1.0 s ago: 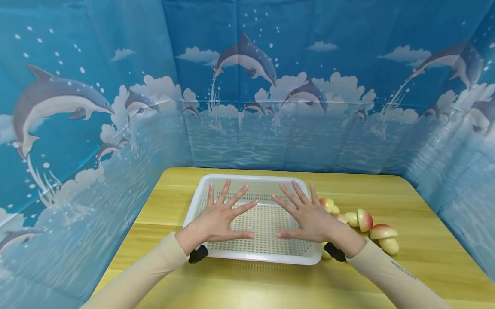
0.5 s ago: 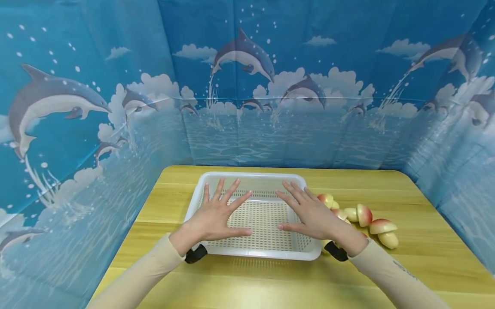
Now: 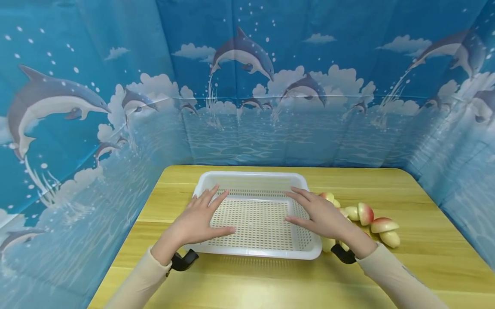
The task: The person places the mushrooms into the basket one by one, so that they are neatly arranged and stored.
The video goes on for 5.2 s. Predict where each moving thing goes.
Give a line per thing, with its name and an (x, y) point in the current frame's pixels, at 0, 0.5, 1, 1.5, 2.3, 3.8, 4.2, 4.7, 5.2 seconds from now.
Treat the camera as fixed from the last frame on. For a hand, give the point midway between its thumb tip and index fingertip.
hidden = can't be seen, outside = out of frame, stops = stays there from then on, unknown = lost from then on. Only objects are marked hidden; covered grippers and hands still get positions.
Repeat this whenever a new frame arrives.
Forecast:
left hand: (238, 210) (213, 218) (208, 227) (207, 228) unknown
right hand: (294, 205) (310, 202) (329, 202) (339, 206) (346, 220) (371, 256) (367, 259) (366, 255) (370, 256)

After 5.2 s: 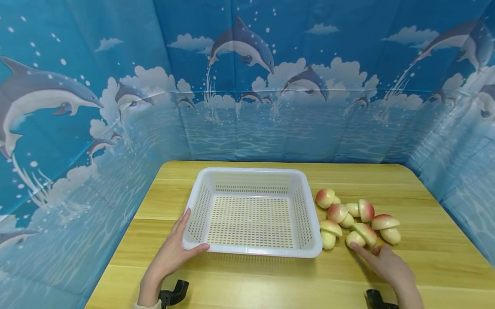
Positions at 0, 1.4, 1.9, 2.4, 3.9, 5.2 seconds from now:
right hand: (372, 254) (376, 237) (373, 234) (373, 232) (371, 232) (370, 233)

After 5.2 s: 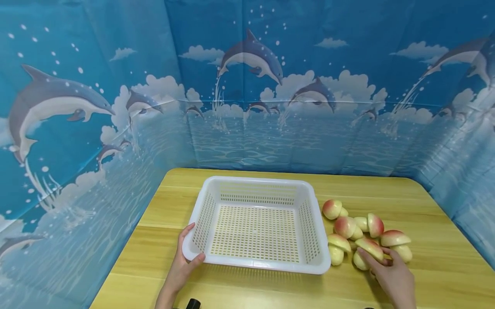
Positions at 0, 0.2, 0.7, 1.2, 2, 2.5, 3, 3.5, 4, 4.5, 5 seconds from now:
yellow toy mushroom with red-tipped cap: (367, 253) (368, 254) (369, 252) (372, 245) (363, 223) (350, 214) (333, 205) (318, 194) (303, 191) (290, 190) (279, 191)
right hand: (379, 249) (381, 250) (383, 248) (384, 241) (374, 222) (360, 211) (342, 202) (326, 193) (309, 189) (295, 189) (284, 190)

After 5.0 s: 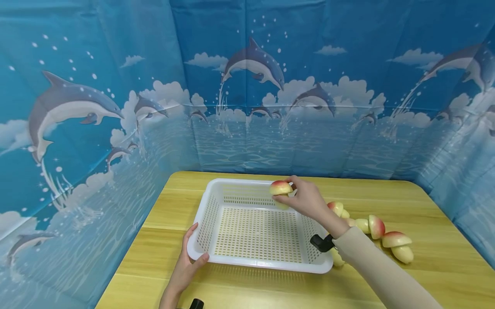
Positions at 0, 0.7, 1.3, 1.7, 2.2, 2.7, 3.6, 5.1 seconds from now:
yellow toy mushroom with red-tipped cap: (282, 192) (267, 192) (256, 198) (252, 202) (248, 205) (246, 210) (241, 217) (235, 216)
right hand: (286, 191) (271, 192) (261, 197) (257, 202) (254, 204) (251, 209) (245, 216) (240, 215)

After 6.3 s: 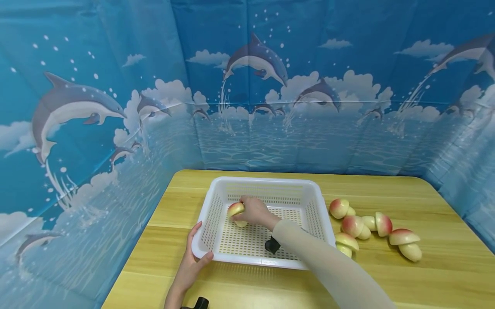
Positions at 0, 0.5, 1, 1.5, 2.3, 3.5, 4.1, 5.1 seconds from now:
right hand: (243, 212) (243, 211) (243, 212) (244, 211) (250, 209) (261, 197) (275, 186) (304, 181)

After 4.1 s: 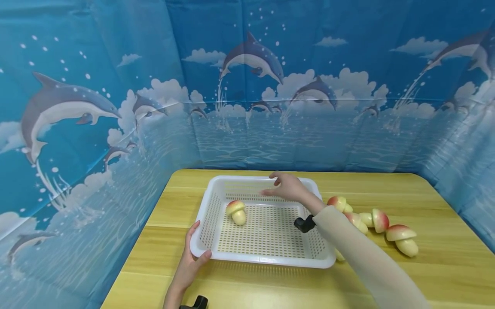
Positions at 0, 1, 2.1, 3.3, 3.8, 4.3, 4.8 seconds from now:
right hand: (272, 185) (301, 179) (335, 193) (346, 217) (344, 221) (344, 226) (344, 232)

